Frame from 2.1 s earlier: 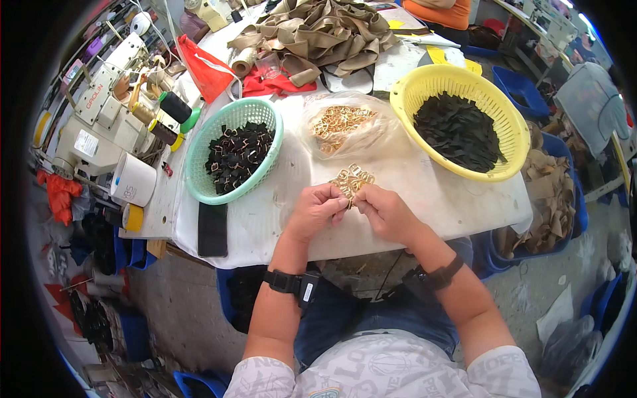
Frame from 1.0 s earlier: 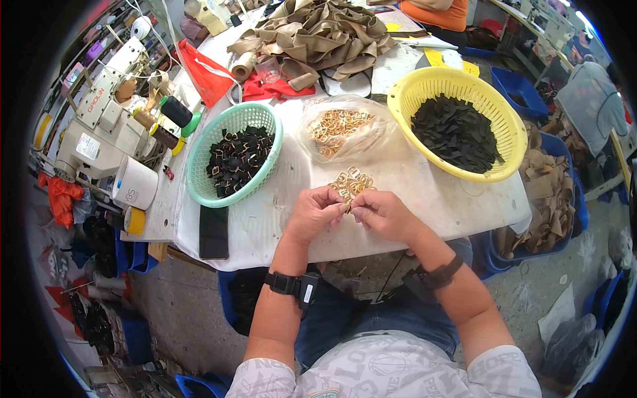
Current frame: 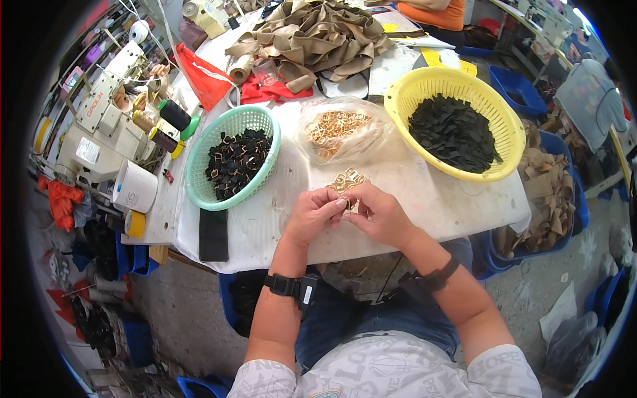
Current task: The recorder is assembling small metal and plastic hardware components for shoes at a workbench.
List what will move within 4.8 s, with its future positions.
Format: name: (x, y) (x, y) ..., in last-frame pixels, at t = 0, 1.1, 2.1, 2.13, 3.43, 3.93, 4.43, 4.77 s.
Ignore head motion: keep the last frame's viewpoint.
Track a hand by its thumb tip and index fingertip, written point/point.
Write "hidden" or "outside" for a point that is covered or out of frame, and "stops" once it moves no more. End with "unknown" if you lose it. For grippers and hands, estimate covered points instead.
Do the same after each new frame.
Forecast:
left hand: (343, 201)/(344, 206) (345, 202)/(346, 203) (349, 194)/(350, 191) (346, 193)/(347, 189) (310, 205)/(305, 206) (252, 220)/(236, 217) (251, 221)/(237, 218) (256, 222)/(248, 220)
right hand: (350, 215)/(351, 201) (356, 201)/(357, 202) (358, 197)/(356, 197) (358, 197)/(357, 196) (359, 197)/(360, 195) (358, 197)/(359, 195) (392, 191)/(393, 191) (473, 135)/(477, 129)

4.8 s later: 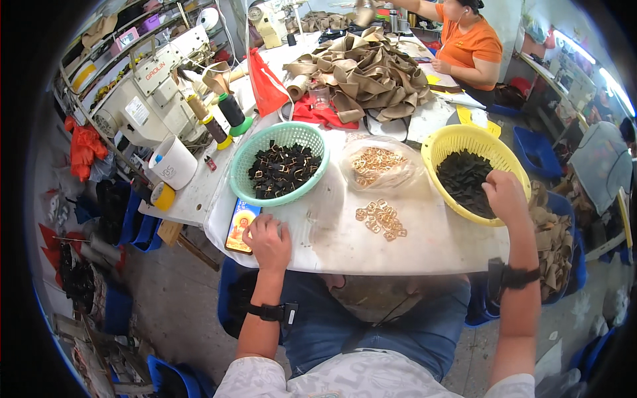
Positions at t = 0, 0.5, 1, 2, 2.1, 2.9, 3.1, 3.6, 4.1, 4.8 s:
short black strap: hidden hidden (409, 208) (396, 211) (396, 212) (398, 226) (400, 228) (400, 228) (400, 228) (396, 224)
gold metal buckle: hidden hidden (361, 207) (377, 216) (378, 216) (384, 224) (383, 223) (380, 221) (380, 223) (384, 225)
left hand: (286, 227)/(278, 224) (349, 218)/(345, 218) (360, 207)/(359, 204) (376, 219)/(377, 217) (376, 219)/(378, 216) (379, 222)/(383, 222) (379, 223)/(380, 226) (377, 219)/(378, 225) (378, 221)/(381, 225) (379, 227)/(381, 227)
right hand: (485, 186)/(489, 182) (484, 188)/(486, 187) (421, 218)/(416, 209) (395, 221)/(394, 213) (394, 223)/(393, 214) (391, 229)/(393, 225) (392, 229)/(392, 225) (393, 228)/(391, 223) (393, 227)/(392, 226) (394, 226)/(392, 228)

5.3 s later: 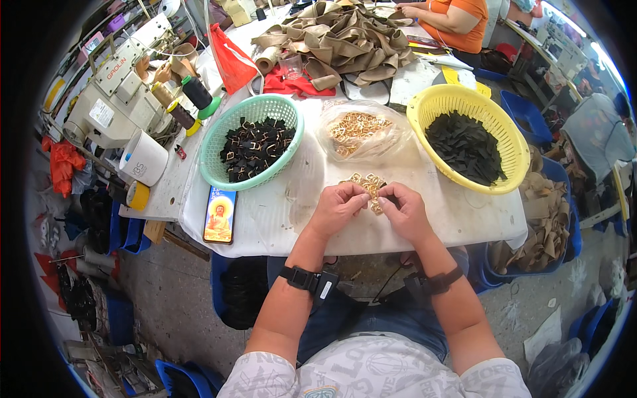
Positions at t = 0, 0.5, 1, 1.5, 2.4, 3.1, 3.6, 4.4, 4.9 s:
short black strap: (388, 197) (384, 199) (386, 199) (386, 198) (382, 194) (382, 192) (379, 194) (380, 195) (378, 188)
right hand: (382, 201)/(381, 197) (380, 202)/(380, 197) (375, 205)/(378, 195) (377, 202)/(378, 192) (379, 200)/(379, 197) (383, 195)/(383, 188) (382, 198)/(382, 196) (382, 200)/(382, 189) (380, 195)/(380, 183)

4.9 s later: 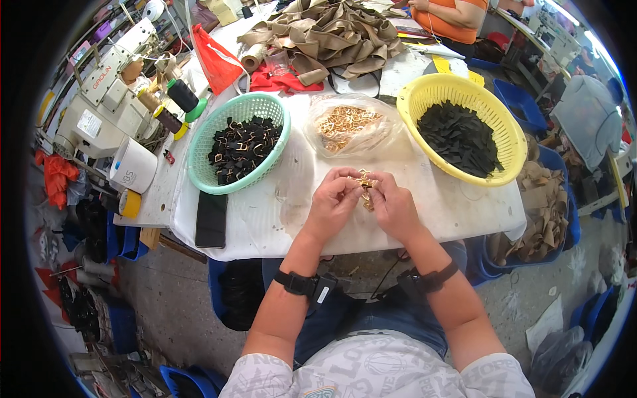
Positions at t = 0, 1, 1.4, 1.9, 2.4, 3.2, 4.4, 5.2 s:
gold metal buckle: (363, 183) (358, 185) (356, 186) (356, 189) (357, 190) (360, 190) (358, 195) (357, 195)
right hand: (373, 191)/(372, 179) (371, 196)/(372, 183) (369, 196)/(371, 184) (369, 197)/(369, 186) (365, 201)/(364, 185) stops

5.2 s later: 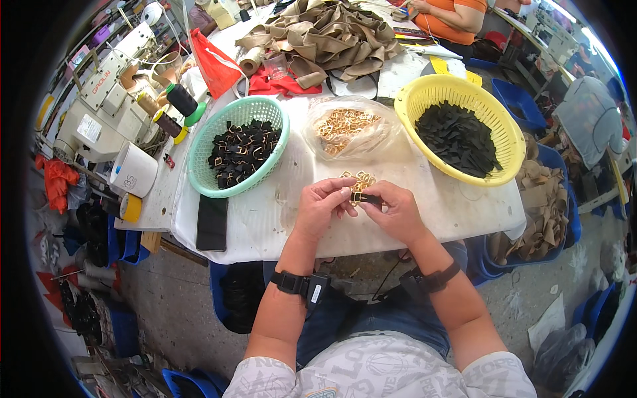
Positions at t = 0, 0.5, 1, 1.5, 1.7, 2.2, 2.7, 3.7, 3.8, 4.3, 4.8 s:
right hand: (366, 205)/(363, 190) (366, 206)/(363, 191) (364, 206)/(363, 192) (372, 196)/(366, 189) (372, 197)/(365, 190) (367, 202)/(364, 197) (367, 201)/(364, 199) (372, 192)/(365, 192) stops

